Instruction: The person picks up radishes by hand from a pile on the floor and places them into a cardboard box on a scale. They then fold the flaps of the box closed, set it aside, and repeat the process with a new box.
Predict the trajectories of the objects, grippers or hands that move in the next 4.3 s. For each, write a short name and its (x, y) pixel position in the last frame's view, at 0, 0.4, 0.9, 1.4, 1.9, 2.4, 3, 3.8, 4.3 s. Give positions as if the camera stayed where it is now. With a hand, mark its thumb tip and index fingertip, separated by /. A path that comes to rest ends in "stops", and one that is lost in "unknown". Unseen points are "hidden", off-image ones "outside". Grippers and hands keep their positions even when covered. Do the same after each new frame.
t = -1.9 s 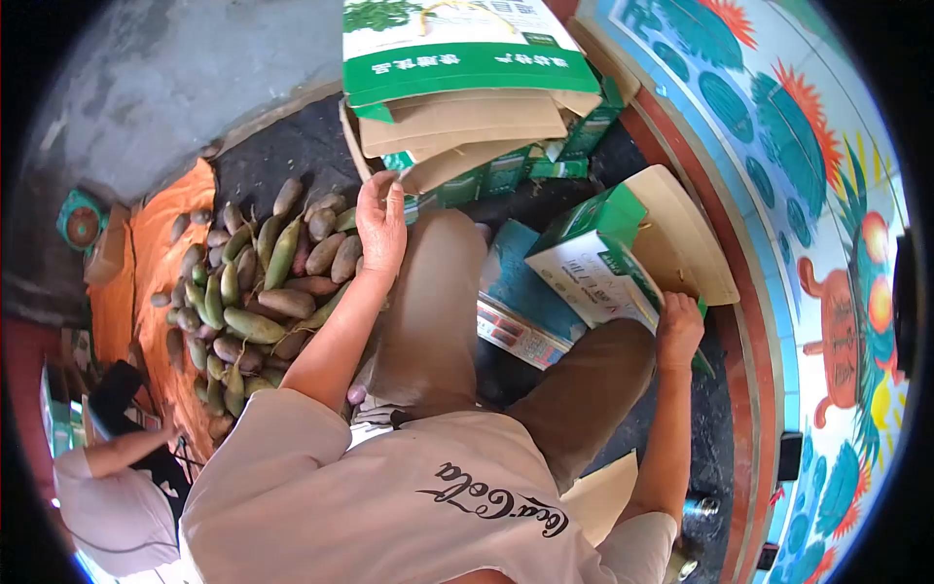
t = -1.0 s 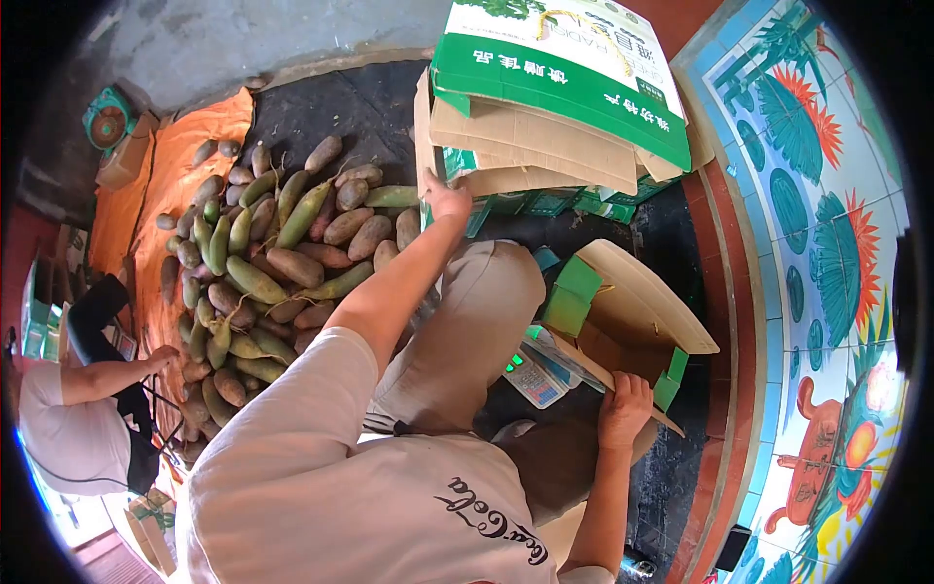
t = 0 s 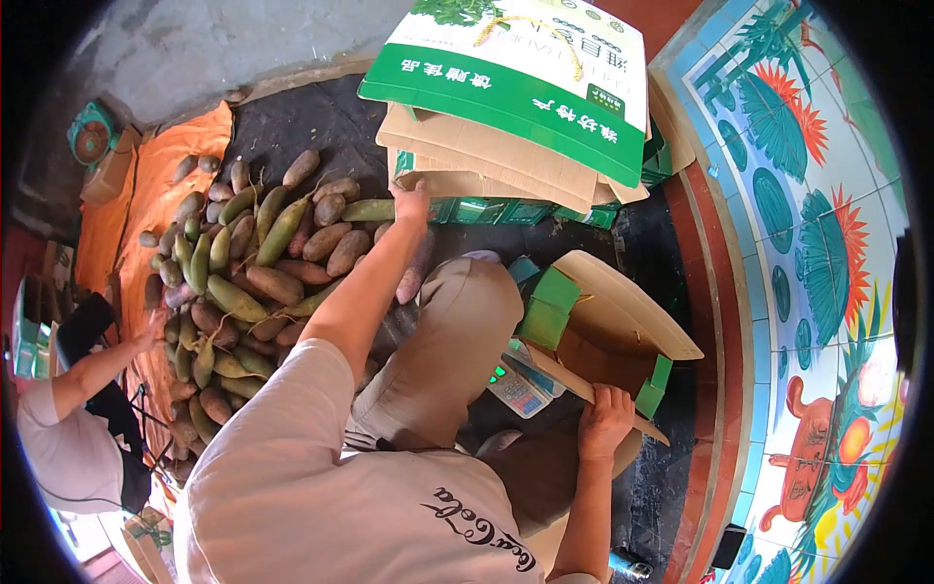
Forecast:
stack of green cardboard boxes: (511, 128) (506, 125) (522, 115) (521, 111) (511, 125) stops
left hand: (426, 182)/(401, 178) (484, 174)/(484, 175) (493, 139)/(502, 140) (504, 121)/(510, 126) (447, 213)/(453, 213) (329, 375)/(325, 366) (333, 399)/(325, 379) (338, 394)/(337, 372) (370, 380)/(379, 356)
right hand: (594, 402)/(599, 387) (595, 403)/(597, 388) (592, 402)/(597, 391) (595, 402)/(598, 391) (596, 401)/(597, 391) (591, 393)/(590, 384) (602, 413)/(621, 395) (647, 445)/(661, 438) (645, 442)/(658, 434)

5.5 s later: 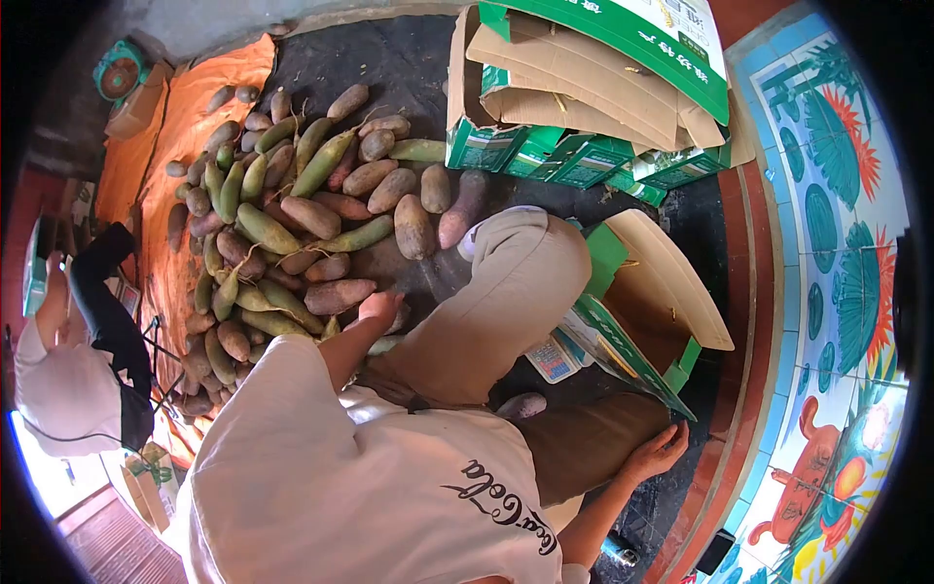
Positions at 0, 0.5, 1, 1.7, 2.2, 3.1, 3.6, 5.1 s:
left hand: (403, 297)/(392, 304) (395, 298)/(381, 307) (375, 306)/(375, 301) (389, 307)/(380, 305) (386, 301)/(374, 305) (356, 302)/(356, 298) (338, 278)/(336, 268) (289, 238)/(291, 241)

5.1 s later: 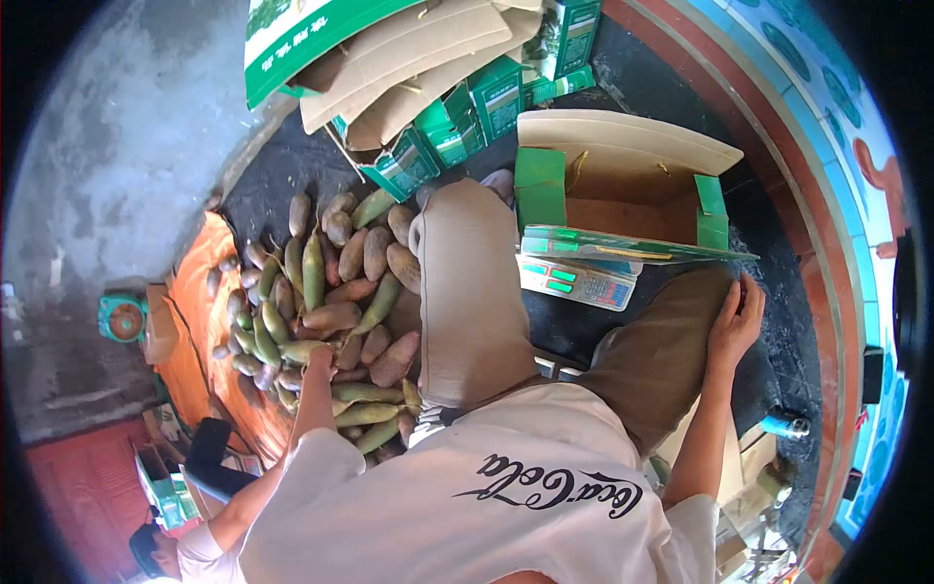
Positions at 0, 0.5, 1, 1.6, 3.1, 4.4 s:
open green cardboard box: (625, 201) (625, 201) (625, 201) (626, 197) (624, 189) (617, 176)
large green radish: (304, 350) (332, 271) (319, 104) (683, 125) hidden hidden
left hand: (330, 343)/(333, 344) (267, 280)/(271, 285) (173, 59)/(196, 44) outside/(642, 7) (394, 371)/(388, 366) (428, 426)/(417, 414)
right hand: (739, 285)/(745, 275) (738, 288)/(746, 277) (711, 282)/(738, 253) (679, 253)/(697, 249) (670, 240)/(687, 237) (664, 236)/(681, 226)

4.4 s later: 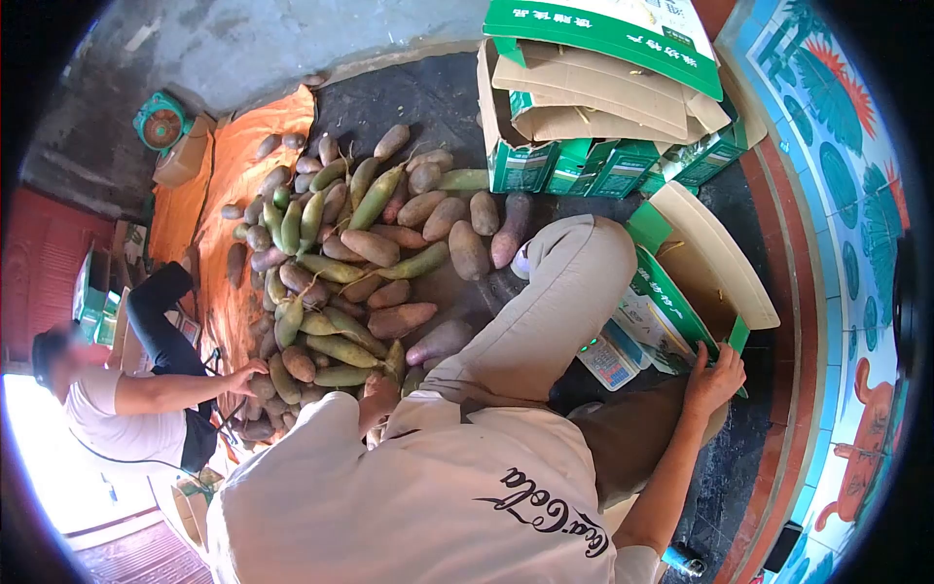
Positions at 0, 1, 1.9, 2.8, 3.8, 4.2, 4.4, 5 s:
green radish: hidden hidden (402, 370) (701, 210) hidden hidden hidden hidden
left hand: (397, 395)/(392, 379) (401, 395)/(416, 380) (388, 365)/(381, 368) (707, 183)/(690, 192) (399, 333)/(392, 329) (393, 364)/(393, 352) (388, 364)/(387, 352) (358, 316)/(356, 299)

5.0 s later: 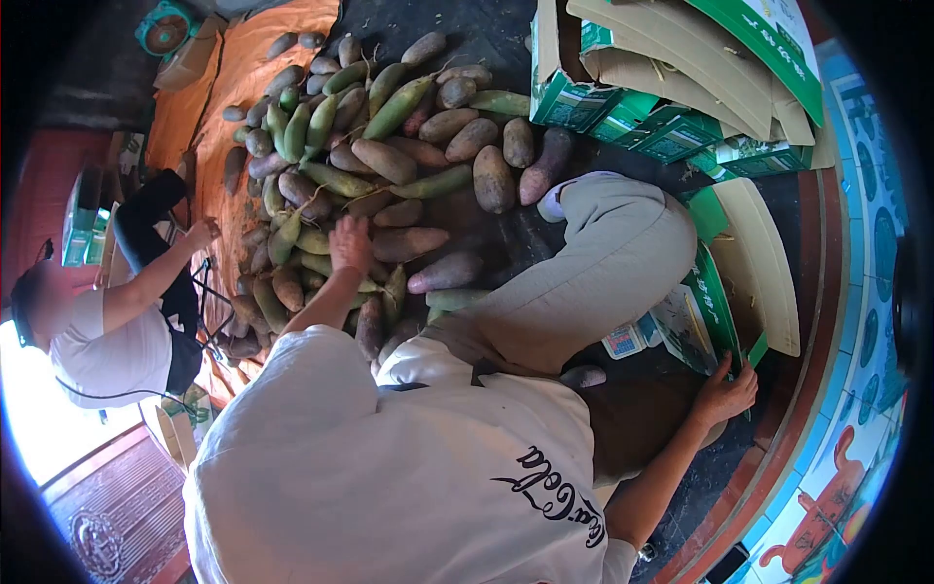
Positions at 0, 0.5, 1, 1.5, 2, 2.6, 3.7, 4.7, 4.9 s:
open green cardboard box: (721, 280) (726, 281) (726, 282) (735, 296) (732, 305) (735, 278) (726, 279) stops
green radish with long root: (285, 238) (285, 238) (302, 240) (452, 141) (848, 372) hidden hidden hidden hidden
green radish: (314, 241) (314, 241) (314, 241) (314, 241) (314, 241) (314, 241) (314, 241) (323, 239) (348, 238)
left hand: (362, 239)/(362, 219) (315, 223)/(313, 225) (318, 188)/(318, 198) (404, 60)/(420, 94) (859, 160)/(853, 232) (766, 309)/(756, 301) (357, 264)/(356, 253) (352, 216)/(348, 215) (374, 206)/(371, 205)

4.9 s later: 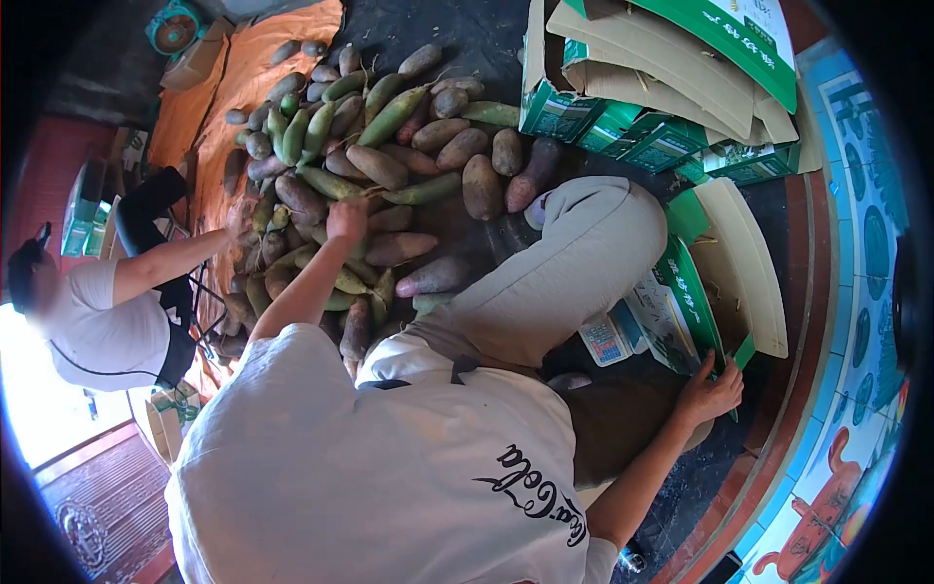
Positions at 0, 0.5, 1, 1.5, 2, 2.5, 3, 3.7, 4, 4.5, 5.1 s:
open green cardboard box: (708, 280) (712, 291) (714, 306) (719, 307) (710, 294) (709, 287) stops
green radish: (339, 238) (421, 208) (696, 134) hidden hidden hidden hidden hidden hidden hidden hidden
left hand: (364, 208)/(362, 208) (395, 178)/(402, 182) (589, 31)/(611, 70) (770, 276)/(768, 275) (506, 160)/(505, 153) (372, 312)/(372, 298) (367, 315)/(371, 307) (391, 283)/(384, 288) (397, 286)/(394, 295) (394, 284)/(390, 281) (412, 292)/(406, 289)

